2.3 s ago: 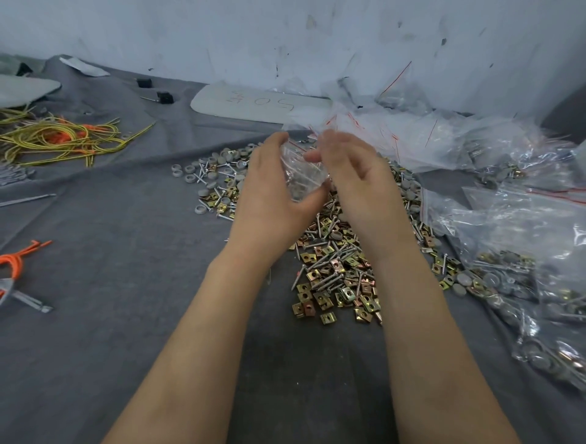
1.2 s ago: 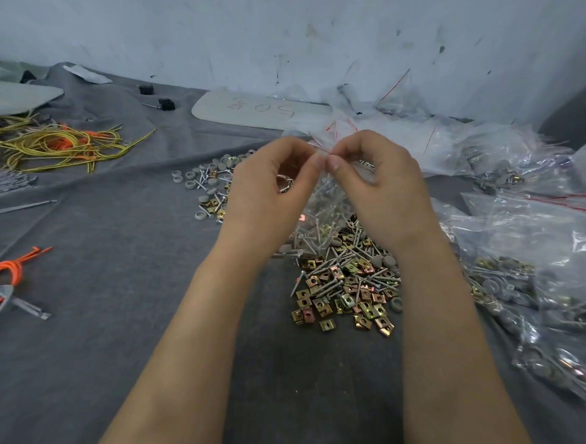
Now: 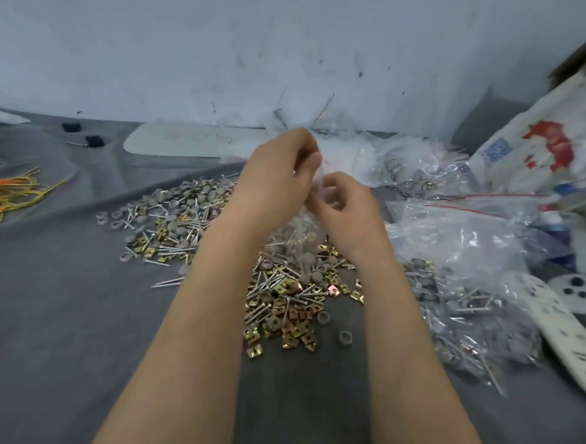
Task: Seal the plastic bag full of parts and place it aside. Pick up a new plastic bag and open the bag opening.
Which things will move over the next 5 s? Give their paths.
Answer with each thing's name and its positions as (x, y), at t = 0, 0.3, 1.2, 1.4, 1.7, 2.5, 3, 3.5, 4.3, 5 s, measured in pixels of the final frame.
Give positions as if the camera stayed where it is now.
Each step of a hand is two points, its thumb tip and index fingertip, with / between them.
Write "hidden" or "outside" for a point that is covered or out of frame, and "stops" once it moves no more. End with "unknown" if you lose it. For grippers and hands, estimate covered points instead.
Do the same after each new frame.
clear zip bag full of parts: (304, 229) (413, 185) (417, 162) stops
clear zip bag with red strip: hidden hidden hidden hidden hidden (276, 150) (215, 194) (212, 213) (207, 205) (212, 200)
left hand: (316, 151)/(318, 156) (425, 148)/(418, 156) (283, 202)/(289, 198) (241, 220)/(247, 216) (277, 187)/(280, 186) (272, 152)/(278, 151) (222, 214)/(241, 219) (239, 236)/(245, 226) (248, 238)/(258, 237) (247, 230)/(239, 244)
right hand: (295, 187)/(306, 185) (433, 172)/(438, 182) (290, 209)/(288, 209) (247, 251)/(260, 239) (300, 198)/(298, 198) (307, 146)/(301, 139) (237, 223)/(232, 217) (242, 228)/(226, 230) (258, 225)/(241, 231) (255, 211)/(241, 225)

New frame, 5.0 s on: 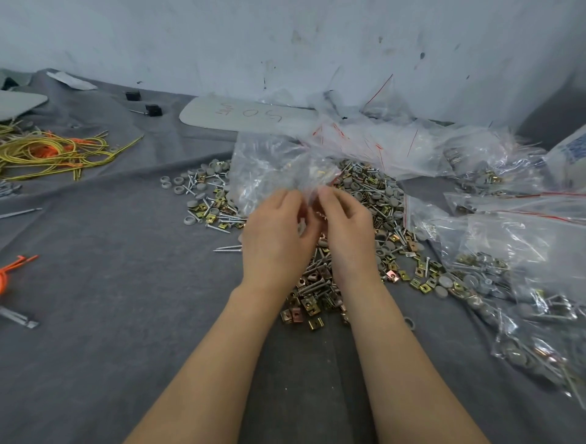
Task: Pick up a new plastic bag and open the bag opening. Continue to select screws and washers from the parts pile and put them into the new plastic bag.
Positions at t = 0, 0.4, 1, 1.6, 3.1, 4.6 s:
clear zip bag with red strip: (277, 169) (306, 195) (227, 262) (225, 263) (228, 261) (236, 261)
left hand: (308, 204)/(300, 217) (355, 248)/(347, 156) (326, 260)/(290, 186) (323, 251)/(286, 190) (330, 252)/(296, 181) (339, 254)/(304, 183)
right hand: (319, 185)/(304, 198) (382, 156)/(303, 166) (348, 191)/(336, 212) (325, 227)/(323, 231) (359, 235)/(360, 232) (379, 216)/(374, 207)

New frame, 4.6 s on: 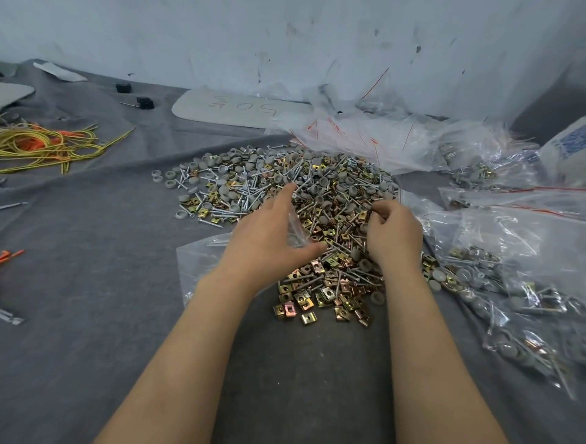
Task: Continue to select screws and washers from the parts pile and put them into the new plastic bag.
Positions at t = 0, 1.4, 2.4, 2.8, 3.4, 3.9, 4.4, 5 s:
left hand: (333, 249)/(298, 177) (332, 250)/(298, 179) (336, 252)/(300, 179) (334, 250)/(299, 177) (335, 251)/(300, 179) (334, 251)/(298, 180) (326, 244)/(290, 173) (321, 242)/(284, 173)
right hand: (373, 211)/(369, 202) (330, 202)/(323, 202) (339, 204)/(344, 196) (346, 220)/(346, 217) (341, 228)/(346, 228) (358, 210)/(358, 212) (311, 220)/(311, 219) (311, 222)/(316, 220)

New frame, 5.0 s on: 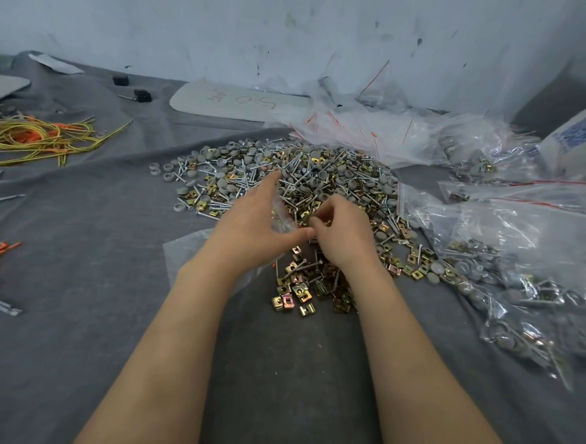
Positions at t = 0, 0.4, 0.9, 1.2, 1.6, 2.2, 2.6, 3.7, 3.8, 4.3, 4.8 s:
clear zip bag with red strip: (217, 252) (214, 254) (216, 253) (216, 268) (220, 272) stops
small brass clip: hidden hidden (325, 198) (317, 197) (304, 197) (304, 190) (304, 191) (310, 197) (308, 196) (304, 202) (314, 199)
left hand: (319, 234)/(283, 165) (318, 236)/(282, 169) (322, 240)/(286, 172) (331, 262)/(295, 186) (306, 204)/(310, 191) (308, 192)/(304, 186) (308, 192)/(308, 181) (311, 187)/(312, 202) (307, 187)/(308, 203) (306, 192)/(295, 212) (308, 190)/(311, 190)
right hand: (310, 215)/(315, 212) (319, 211)/(317, 202) (320, 194)/(318, 208) (323, 201)/(313, 198) (308, 193)/(292, 207) (310, 186)/(293, 211) (311, 187)/(298, 210) (306, 194)/(309, 223) (305, 193)/(307, 222) (300, 202)/(306, 222) (316, 194)/(315, 213)

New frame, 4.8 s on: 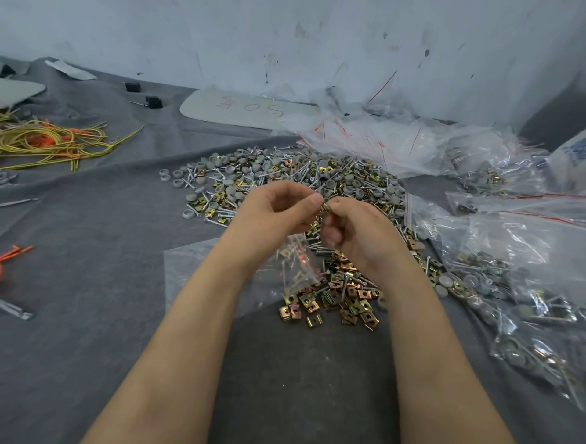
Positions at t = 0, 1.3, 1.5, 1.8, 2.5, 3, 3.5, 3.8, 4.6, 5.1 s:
small brass clip: (323, 210) (310, 202) (316, 204) (314, 203) (327, 210) (329, 215) (336, 211) (335, 216) (331, 207) (338, 218)
left hand: (317, 201)/(321, 201) (305, 198)/(305, 200) (315, 207)/(312, 205) (312, 198)/(313, 207) (326, 214)/(329, 212) (328, 217)/(338, 223) (336, 217)/(348, 222) (332, 217)/(345, 226) (329, 209)/(336, 215) (328, 207)/(330, 210)
right hand: (325, 205)/(325, 224) (329, 196)/(322, 182) (317, 202)/(304, 192) (313, 206)/(302, 193) (327, 213)/(321, 211) (328, 208)/(326, 217) (334, 202)/(332, 215) (332, 206)/(327, 223) (335, 194)/(328, 208) (352, 200)/(338, 207)

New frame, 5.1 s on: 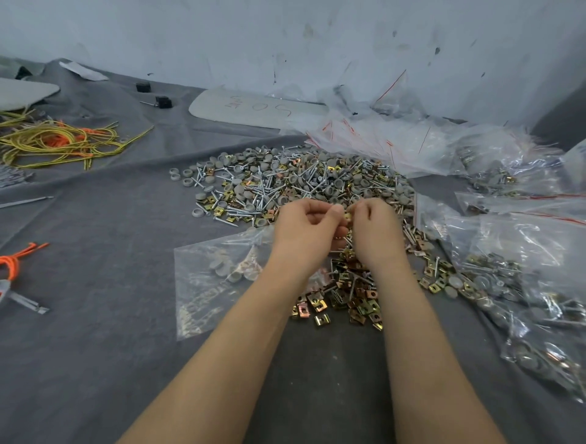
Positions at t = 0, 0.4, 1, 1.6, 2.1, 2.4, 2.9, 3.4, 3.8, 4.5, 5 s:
clear zip bag with red strip: (238, 280) (238, 280) (282, 257) (288, 259) (289, 254) (279, 249) (211, 160) (267, 227) (273, 237) (266, 229) (259, 226)
small brass clip: (347, 218) (334, 214) hidden hidden hidden hidden hidden hidden hidden hidden hidden
left hand: (337, 207)/(340, 210) (335, 224)/(323, 200) (290, 230)/(267, 213) (266, 237)/(260, 211) (286, 207)/(275, 191) (361, 257)/(304, 156) (222, 91)/(169, 90) (326, 217)/(287, 155) (335, 238)/(306, 169) (324, 217)/(283, 157) (313, 200)/(267, 151)
right hand: (361, 201)/(347, 207) (339, 206)/(334, 212) (322, 215)/(322, 219) (329, 217)/(329, 217) (329, 208)/(329, 205) (319, 185)/(317, 187) (325, 230)/(323, 231) (320, 243)/(319, 242) (332, 195)/(329, 187) (317, 223)/(322, 218) (313, 242)/(311, 242)

